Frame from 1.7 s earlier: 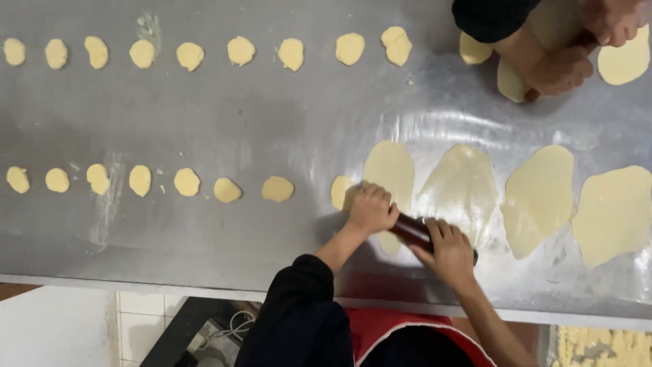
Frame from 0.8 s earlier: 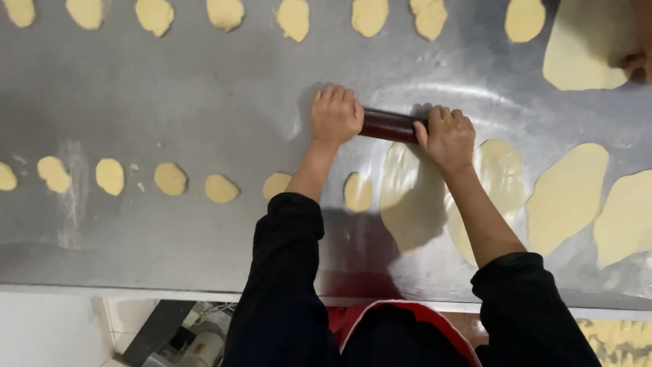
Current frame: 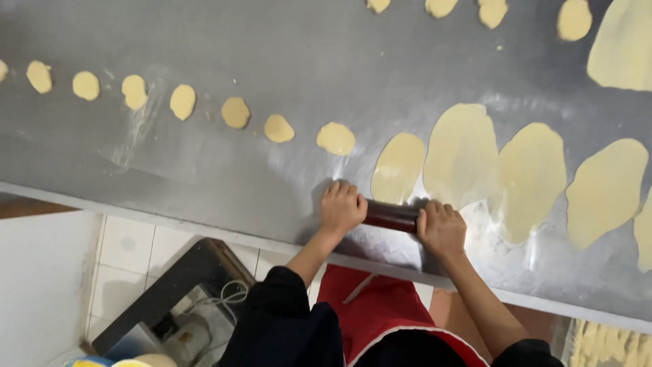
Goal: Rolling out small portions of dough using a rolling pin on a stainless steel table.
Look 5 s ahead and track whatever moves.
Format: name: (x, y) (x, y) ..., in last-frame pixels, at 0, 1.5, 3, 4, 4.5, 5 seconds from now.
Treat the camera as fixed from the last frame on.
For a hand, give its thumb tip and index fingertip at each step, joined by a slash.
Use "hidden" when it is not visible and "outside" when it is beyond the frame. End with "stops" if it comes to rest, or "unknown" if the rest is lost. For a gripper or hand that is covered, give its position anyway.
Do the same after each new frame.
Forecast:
dark wooden rolling pin: (392, 217) (389, 163) (326, 162) (369, 98) (345, 229) (352, 154)
left hand: (358, 191)/(353, 190) (370, 136)/(364, 132) (290, 145)/(286, 145) (339, 79)/(333, 78) (333, 184)/(329, 179) (355, 117)/(351, 113)
right hand: (423, 207)/(428, 209) (420, 170)/(422, 170) (364, 159)/(367, 161) (367, 96)/(375, 101) (342, 247)/(371, 237) (348, 171)/(372, 176)

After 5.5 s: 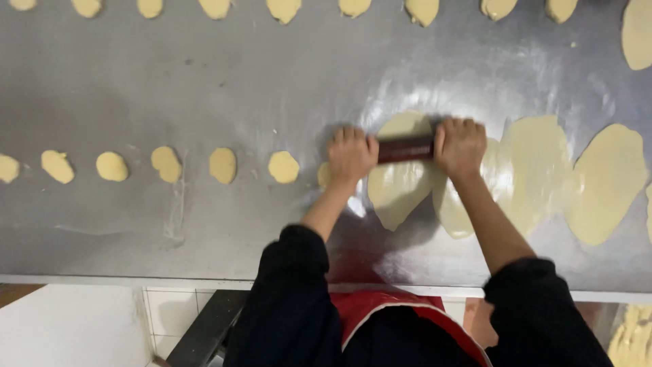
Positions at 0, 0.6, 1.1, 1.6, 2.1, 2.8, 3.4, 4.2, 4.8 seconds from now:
dark wooden rolling pin: (405, 149) (427, 154) (368, 152) (348, 199) (349, 259) (366, 140) (368, 256) (291, 147) (287, 236)
left hand: (372, 140)/(361, 140) (391, 155)/(383, 158) (340, 130)/(331, 126) (312, 185)/(303, 182) (315, 244)/(308, 241) (333, 121)/(323, 119) (355, 222)/(349, 212) (258, 134)/(250, 129) (253, 225)/(246, 224)
right hand: (442, 135)/(446, 133) (457, 125)/(461, 129) (410, 142)/(414, 146) (381, 185)/(387, 188) (354, 248)/(363, 247) (359, 126)/(366, 133) (368, 273)/(392, 255) (317, 137)/(331, 134) (314, 225)/(323, 219)

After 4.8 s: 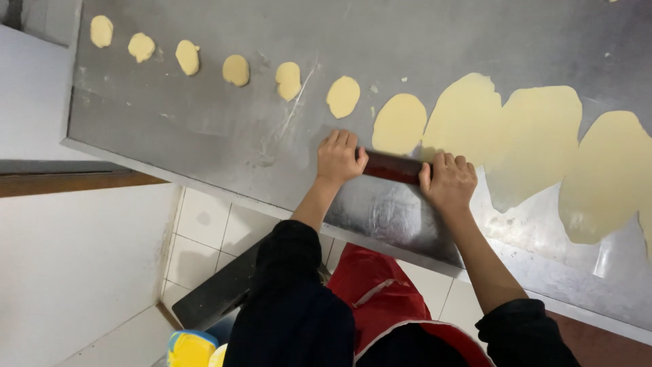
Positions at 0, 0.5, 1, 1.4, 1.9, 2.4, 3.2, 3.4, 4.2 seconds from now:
dark wooden rolling pin: (393, 168) (436, 144) (449, 94) (457, 72) (409, 188) (400, 165) (348, 106) (336, 133) (363, 141)
left hand: (361, 148)/(354, 144) (393, 129)/(383, 130) (411, 78)/(403, 76) (417, 51)/(408, 51) (374, 161)/(366, 159) (397, 124)/(394, 118) (316, 85)/(312, 84) (305, 116)/(302, 114) (343, 108)/(337, 103)
right hand: (429, 163)/(440, 160) (430, 134)/(439, 134) (447, 88)/(454, 91) (456, 60)/(464, 67) (408, 172)/(416, 176) (423, 179)/(426, 185) (380, 104)/(386, 106) (369, 132)/(375, 134) (398, 140)/(401, 149)

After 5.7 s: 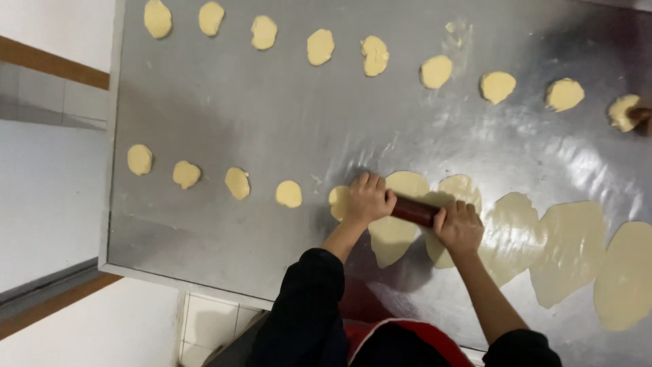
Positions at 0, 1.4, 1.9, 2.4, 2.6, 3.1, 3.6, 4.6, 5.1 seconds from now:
dark wooden rolling pin: (414, 211) (357, 210) (337, 274) (361, 240) (364, 208) (361, 170) (325, 241) (312, 199) (280, 242)
left hand: (388, 192)/(382, 188) (322, 185)/(317, 185) (313, 245)/(307, 244) (345, 205)/(341, 202) (346, 177)/(343, 175) (329, 159)/(324, 157) (292, 244)/(289, 249) (286, 169)/(283, 167) (254, 219)/(250, 216)
right hand: (445, 210)/(451, 205) (371, 194)/(376, 197) (350, 264)/(358, 269) (367, 241)/(376, 248) (371, 210)/(382, 215) (367, 164)/(381, 167) (321, 229)/(331, 221) (323, 192)/(331, 197) (292, 234)/(299, 238)

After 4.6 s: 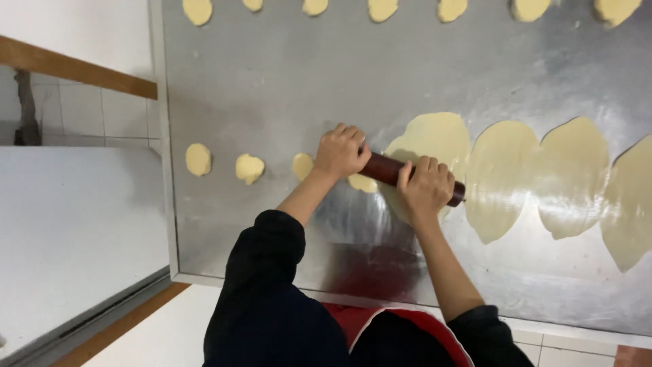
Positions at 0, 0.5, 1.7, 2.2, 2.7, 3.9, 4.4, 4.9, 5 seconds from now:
dark wooden rolling pin: (397, 174) (365, 229) (395, 129) (373, 235) (340, 134) (312, 201) (325, 153) (325, 112) (302, 124)
left hand: (364, 145)/(359, 142) (332, 207)/(326, 205) (360, 107)/(352, 107) (359, 199)/(352, 188) (311, 119)/(303, 115) (283, 207)/(277, 208) (288, 146)/(282, 144) (299, 90)/(293, 83) (276, 98)/(270, 92)
right hand: (410, 164)/(420, 170) (377, 218)/(386, 223) (410, 120)/(419, 125) (371, 250)/(397, 236) (356, 133)/(381, 128) (329, 174)/(338, 172) (355, 138)/(368, 143) (360, 120)/(364, 127) (336, 123)/(341, 129)

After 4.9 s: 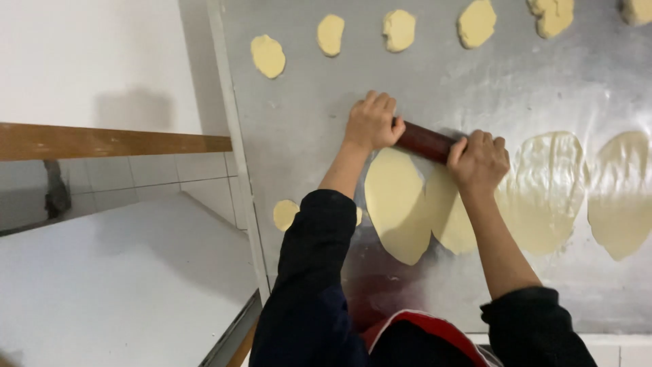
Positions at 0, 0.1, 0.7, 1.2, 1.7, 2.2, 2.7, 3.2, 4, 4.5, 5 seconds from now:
dark wooden rolling pin: (427, 144) (403, 159) (345, 249) (359, 261) (358, 218) (352, 198) (329, 168) (283, 241) (301, 254) (307, 198) (313, 171)
left hand: (397, 125)/(389, 119) (372, 137)/(365, 132) (313, 238)/(305, 234) (331, 265)/(326, 271) (324, 220)/(316, 221) (318, 181)/(311, 176) (294, 157)/(286, 154) (251, 228)/(245, 227) (270, 253)/(267, 255) (272, 200)/(267, 203) (279, 152)/(273, 151)
right hand: (466, 146)/(472, 152) (441, 154)/(447, 158) (378, 237)/(385, 238) (372, 230)/(379, 226) (381, 198)/(390, 197) (384, 188)/(391, 191) (361, 160)/(368, 165) (314, 228)/(321, 233) (319, 229)/(327, 232) (338, 173)/(346, 177) (353, 163)/(358, 170)

